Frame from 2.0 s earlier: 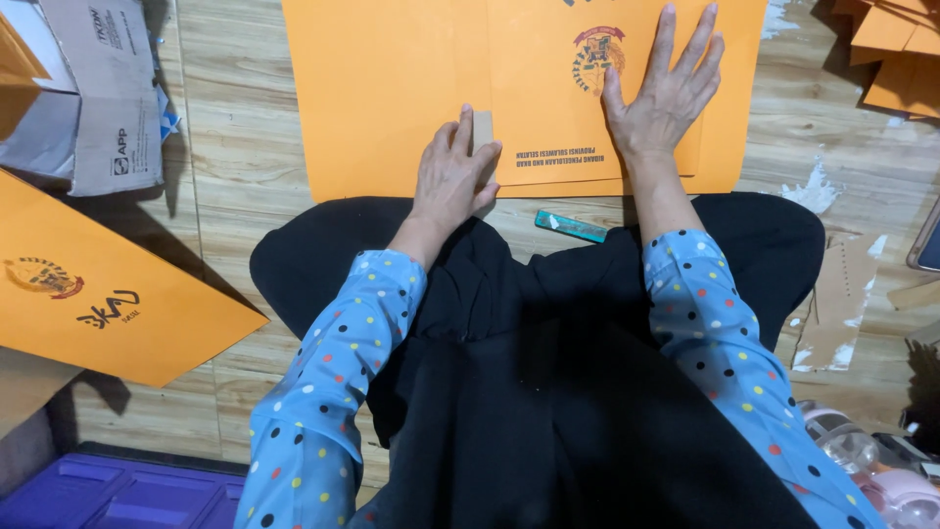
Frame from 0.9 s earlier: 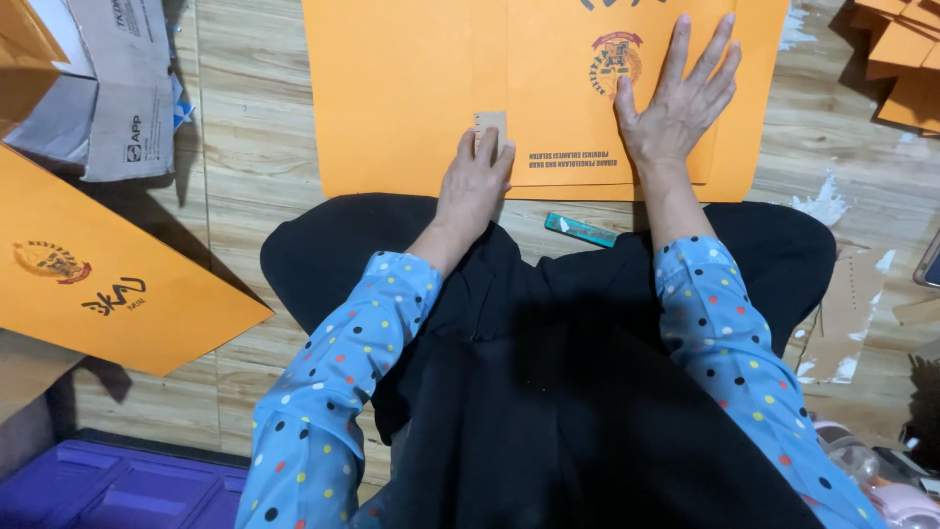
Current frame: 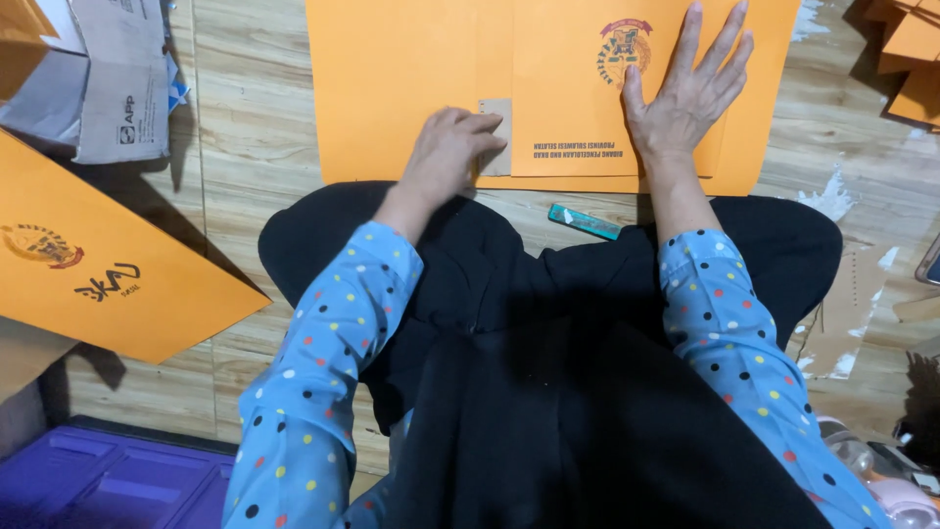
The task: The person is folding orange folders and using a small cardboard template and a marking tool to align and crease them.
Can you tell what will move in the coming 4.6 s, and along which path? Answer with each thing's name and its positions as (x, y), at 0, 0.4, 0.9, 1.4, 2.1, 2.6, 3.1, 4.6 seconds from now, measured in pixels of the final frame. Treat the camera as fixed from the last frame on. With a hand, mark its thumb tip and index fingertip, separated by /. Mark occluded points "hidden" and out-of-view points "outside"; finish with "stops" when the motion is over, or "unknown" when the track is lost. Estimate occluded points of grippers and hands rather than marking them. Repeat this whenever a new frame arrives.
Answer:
small brown cardboard template: (496, 135) (495, 139) (497, 111) (495, 109) (496, 110) (489, 114) (487, 126) (488, 126)
orange printed folder: (599, 81) (598, 82) (599, 80) (599, 76) (605, 64) (620, 14) (623, 1) (623, 4)
left hand: (484, 153)/(498, 148) (486, 141)/(504, 124) (508, 179)/(507, 134) (509, 177)/(507, 134) (510, 176)/(510, 132) (516, 131)/(526, 121) (534, 124)/(550, 100) (542, 115)/(552, 99)
right hand: (631, 61)/(700, 9) (631, 60)/(700, 8) (633, 58)/(700, 8) (634, 56)/(703, 5) (630, 59)/(699, 7) (633, 57)/(718, 8) (635, 127)/(717, 88) (662, 97)/(732, 35)

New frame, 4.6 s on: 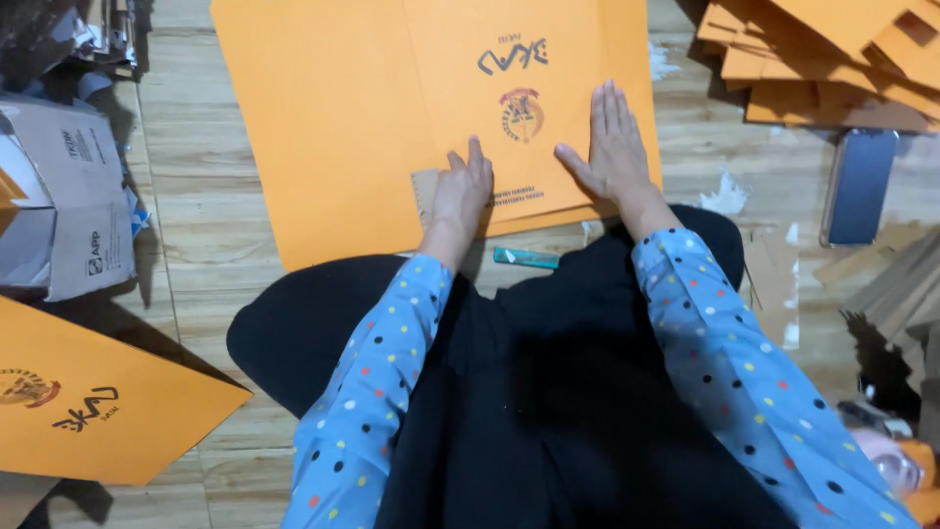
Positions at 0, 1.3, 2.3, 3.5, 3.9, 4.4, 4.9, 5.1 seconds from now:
small brown cardboard template: (425, 195) (306, 134) stops
teal creasing tool: (526, 259) hidden (536, 68) (488, 239) (485, 275) (488, 276) (485, 245) (485, 229)
orange printed folder: (511, 81) (498, 78) (442, 71) (437, 89) stops
left hand: (470, 177)/(476, 161) (583, 205)/(600, 164) (468, 224)/(477, 134) (469, 222)/(479, 132) (471, 225)/(453, 147) (471, 235)/(457, 157) (464, 230)/(454, 152) (463, 231)/(455, 153)
right hand: (559, 147)/(600, 90) (521, 264)/(521, 253) (549, 76)/(547, 75) (505, 235)/(506, 238) (491, 258)/(496, 249) (483, 276)/(496, 258) (490, 255)/(493, 245) (493, 239)/(492, 223)

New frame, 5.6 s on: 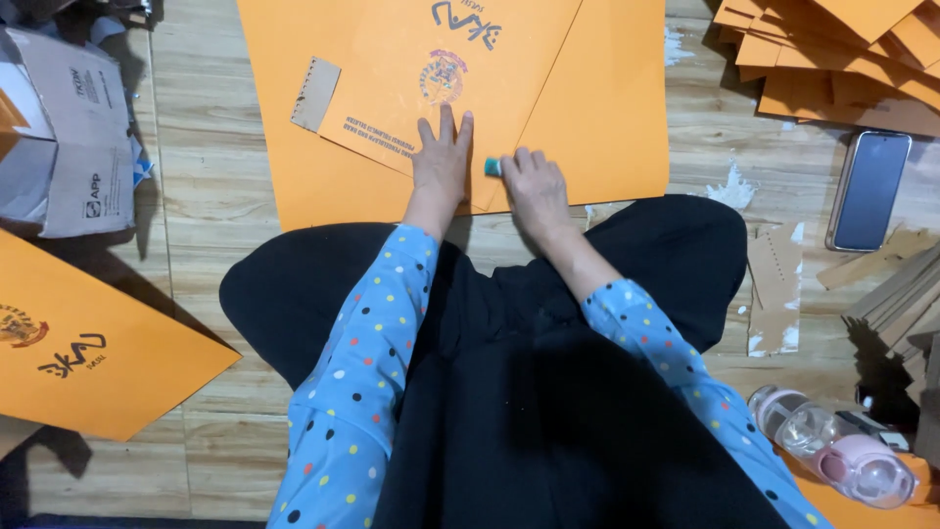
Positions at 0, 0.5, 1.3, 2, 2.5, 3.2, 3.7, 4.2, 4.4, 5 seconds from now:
small brown cardboard template: (316, 94) (316, 94) (316, 94) (316, 94) (301, 122) (309, 140) stops
teal creasing tool: (495, 168) outside (482, 256) stops
orange printed folder: (452, 47) (454, 39) (453, 47) (453, 49) (571, 52) hidden hidden hidden hidden hidden
orange printed folder: (348, 184) (348, 184) (348, 184) (348, 184) (348, 184) (461, 80) (463, 77) stops
left hand: (462, 201)/(464, 118) (454, 182)/(467, 109) (461, 201)/(458, 117) (462, 197)/(456, 133) (386, 154)/(339, 113) (489, 193)/(495, 185) (482, 190)/(491, 188) (490, 193)/(491, 191) (482, 192)/(491, 190) (530, 168)/(517, 165)
right hand: (509, 174)/(509, 167) outside (491, 217)/(492, 209) (479, 179)/(485, 176) (690, 77)/(698, 68) (655, 130)/(671, 132) (650, 130)/(665, 136) (656, 131)/(666, 138) (659, 133)/(666, 137) (605, 139)/(625, 130)

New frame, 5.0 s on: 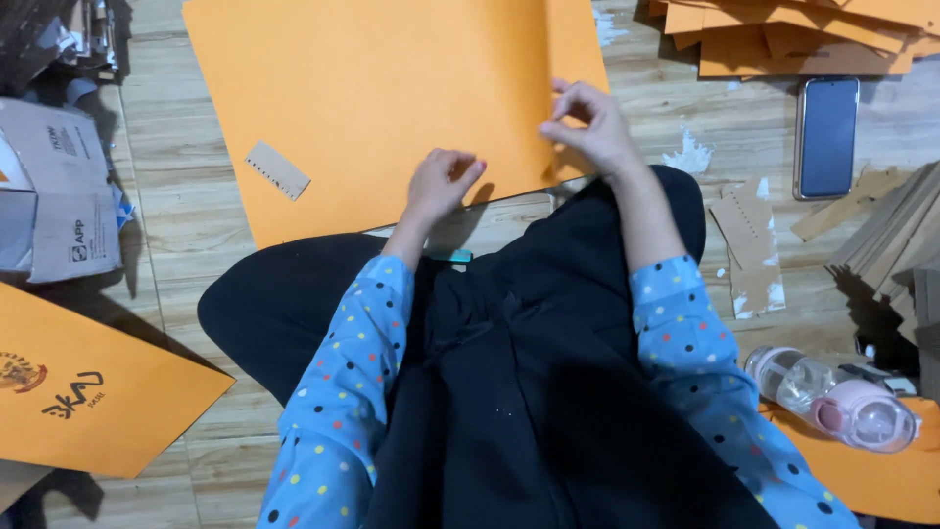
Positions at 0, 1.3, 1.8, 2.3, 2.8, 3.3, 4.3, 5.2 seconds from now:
orange printed folder: (404, 85) (395, 92) (394, 93) (393, 93) (395, 94) (395, 92) (440, 51) outside
left hand: (485, 166)/(475, 166) (500, 126)/(502, 124) (504, 129)/(502, 119) (503, 131)/(503, 122) (492, 130)/(492, 138) (484, 142)/(484, 153) (278, 123)/(188, 113) (271, 112)/(248, 99)
right hand: (545, 127)/(561, 115) (497, 157)/(511, 99) (504, 154)/(499, 108) (504, 156)/(501, 108) (519, 150)/(520, 104) (514, 65)/(548, 50) (680, 35)/(681, 36) (647, 73)/(662, 44)

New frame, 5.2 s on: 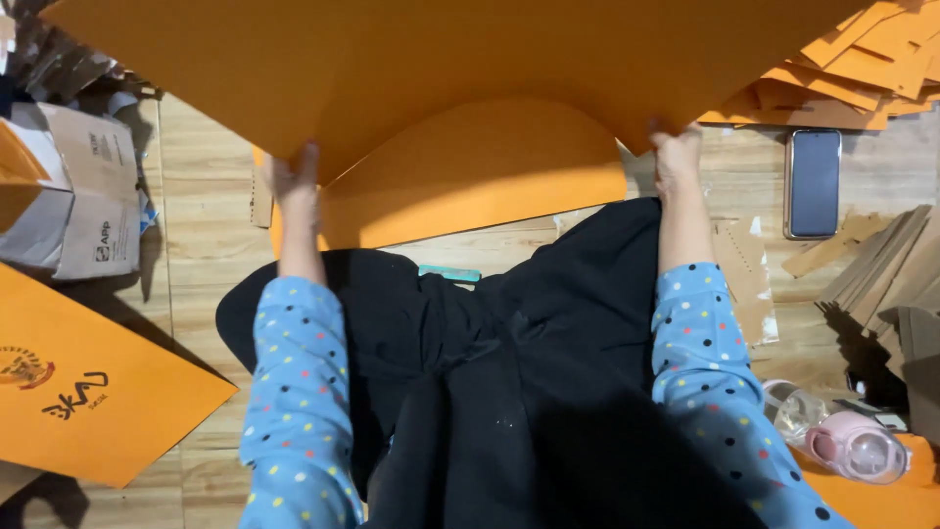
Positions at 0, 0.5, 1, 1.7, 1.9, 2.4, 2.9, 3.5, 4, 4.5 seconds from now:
small brown cardboard template: (261, 191) (261, 191) (261, 191) (261, 191) (261, 191) (261, 191) (259, 191) (392, 195) (398, 201) (401, 200)
orange printed folder: (470, 44) (474, 55) (467, 118) (466, 121) (466, 125) (459, 125) (462, 125) (467, 135) (472, 142) (473, 144)
left hand: (304, 134)/(284, 121) (317, 132)/(296, 115) (391, 165)/(381, 159) (411, 158)/(400, 146) (410, 155)/(399, 143) (362, 166)/(350, 145) (270, 201)/(246, 184) (383, 191)/(373, 187) (399, 215)/(375, 171) (407, 236)/(391, 175)
right hand: (649, 118)/(663, 94) (697, 86)/(716, 98) (507, 149)/(502, 131) (475, 133)/(500, 84) (482, 132)/(515, 77) (479, 139)/(512, 82) (480, 138)/(512, 82) (482, 136)/(515, 82) stops

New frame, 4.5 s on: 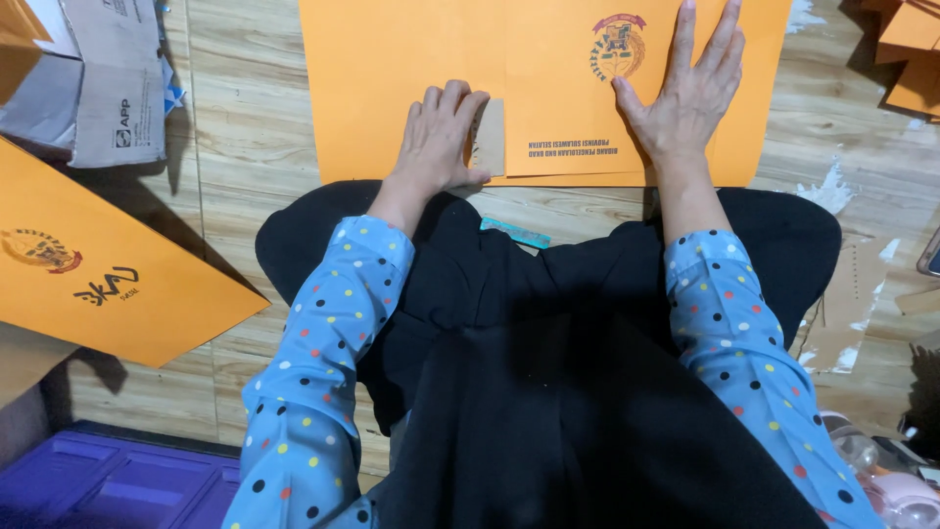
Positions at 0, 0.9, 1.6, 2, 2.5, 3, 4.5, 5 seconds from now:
left hand: (485, 180)/(482, 100) (487, 184)/(481, 106) (478, 152)/(491, 139) (488, 153)/(493, 139) (461, 155)/(484, 148) (471, 176)/(488, 148) (475, 157)/(500, 137) (472, 161)/(498, 146)

